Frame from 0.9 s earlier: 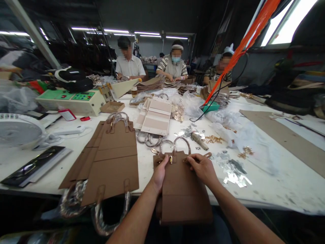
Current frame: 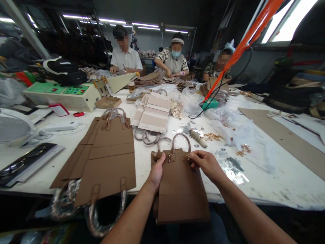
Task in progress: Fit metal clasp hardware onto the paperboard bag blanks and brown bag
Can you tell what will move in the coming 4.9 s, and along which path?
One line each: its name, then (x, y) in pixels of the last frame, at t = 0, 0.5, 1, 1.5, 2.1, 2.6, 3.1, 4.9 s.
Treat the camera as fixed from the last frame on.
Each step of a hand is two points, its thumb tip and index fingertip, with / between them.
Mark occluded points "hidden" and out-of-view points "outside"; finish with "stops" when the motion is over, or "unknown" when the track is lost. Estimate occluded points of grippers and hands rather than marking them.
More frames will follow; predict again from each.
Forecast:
brown bag blank with handles and clasp: (180, 188) (181, 189) (181, 189) (181, 188) (182, 188) (183, 189) (183, 190) (156, 109)
stack of brown bag blanks: (102, 159) (102, 159) (102, 159) (102, 159) (102, 159) (102, 159) (102, 159) (103, 128)
left hand: (166, 153)/(175, 154) (168, 154)/(177, 156) (168, 154)/(177, 155) (167, 154)/(176, 155) (167, 154)/(176, 156) (168, 155)/(177, 156) (167, 156)/(176, 155) (141, 114)/(133, 113)
right hand: (190, 154)/(190, 159) (187, 155)/(186, 160) (188, 161)/(185, 160) (186, 161)/(182, 161) (185, 161)/(184, 165) (183, 161)/(187, 168) (184, 161)/(183, 156) (179, 93)/(178, 94)

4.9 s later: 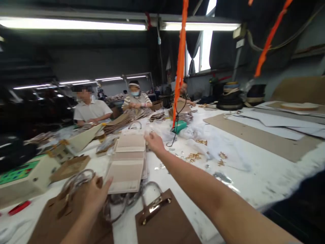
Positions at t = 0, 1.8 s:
brown bag blank with handles and clasp: (128, 163) (136, 169)
brown bag blank with beige lining: (165, 227) outside
stack of brown bag blanks: (63, 217) outside
left hand: (113, 174)/(105, 175) (155, 219)/(153, 217)
right hand: (146, 138)/(147, 137) (166, 228)/(164, 217)

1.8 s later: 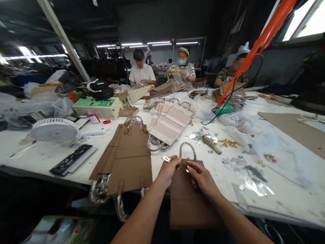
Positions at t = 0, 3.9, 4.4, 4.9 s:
brown bag blank with beige lining: (190, 197) (198, 171) (171, 120) (171, 120)
stack of brown bag blanks: (126, 157) (126, 157) (129, 166) (130, 162)
brown bag blank with gold clasp strap: (132, 157) (132, 157) (133, 165) (134, 162)
left hand: (181, 158)/(178, 157) (169, 226)/(168, 192) (109, 156)/(103, 151) (118, 143)/(114, 145)
right hand: (188, 167)/(186, 162) (211, 165)/(197, 163) (177, 108)/(181, 112) (141, 168)/(146, 159)

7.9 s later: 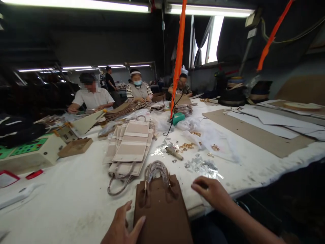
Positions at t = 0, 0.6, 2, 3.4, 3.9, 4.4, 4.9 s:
stack of brown bag blanks: (161, 217) (164, 219) (168, 234) stops
brown bag blank with gold clasp strap: (162, 217) (159, 217) outside outside (157, 220) (161, 231) outside
left hand: (139, 215)/(131, 203) (146, 210)/(142, 205) (131, 220)/(135, 222) (134, 212)/(139, 210) (136, 206)/(133, 199) (164, 194)/(167, 181) (174, 192)/(174, 193)
right hand: (192, 186)/(193, 189) (184, 154)/(184, 153) (155, 227)/(152, 230) (150, 212)/(148, 207) (179, 153)/(176, 152) (180, 157)/(180, 163) (170, 214)/(167, 217)

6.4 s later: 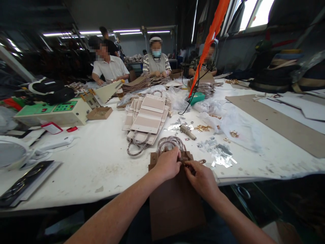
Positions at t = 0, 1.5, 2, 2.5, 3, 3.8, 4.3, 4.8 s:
stack of brown bag blanks: (175, 193) (175, 193) (175, 193) (172, 183) (171, 186) (173, 189) (173, 189) (171, 185)
brown bag blank with gold clasp strap: (176, 199) hidden (180, 192) hidden hidden hidden hidden hidden
small gold clasp fitting: hidden (199, 127) (196, 136) (168, 158) (161, 162) (160, 165) stops
right hand: (187, 168)/(184, 165) (199, 130)/(198, 130) (196, 135)/(196, 134) (166, 161)/(166, 155) (165, 161)/(164, 161) (159, 168)/(159, 162) (159, 170)/(157, 166) (159, 168)/(156, 163)

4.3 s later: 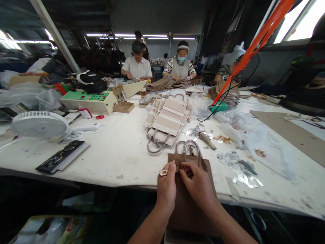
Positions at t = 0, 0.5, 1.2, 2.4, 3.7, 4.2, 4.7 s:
stack of brown bag blanks: (189, 193) (186, 189) (185, 180) (184, 179) (175, 173) (174, 170) (178, 169)
left hand: (174, 163)/(176, 161) (176, 164)/(176, 160) (179, 161)/(171, 151) (211, 167)/(210, 167) (207, 169)/(208, 160) (209, 166)/(210, 162) (213, 170)/(214, 159)
right hand: (183, 170)/(180, 166) (183, 168)/(179, 162) (217, 135)/(214, 135) (205, 187)/(201, 183) (217, 176)/(211, 171) (217, 181)/(211, 175) (219, 182)/(213, 175)

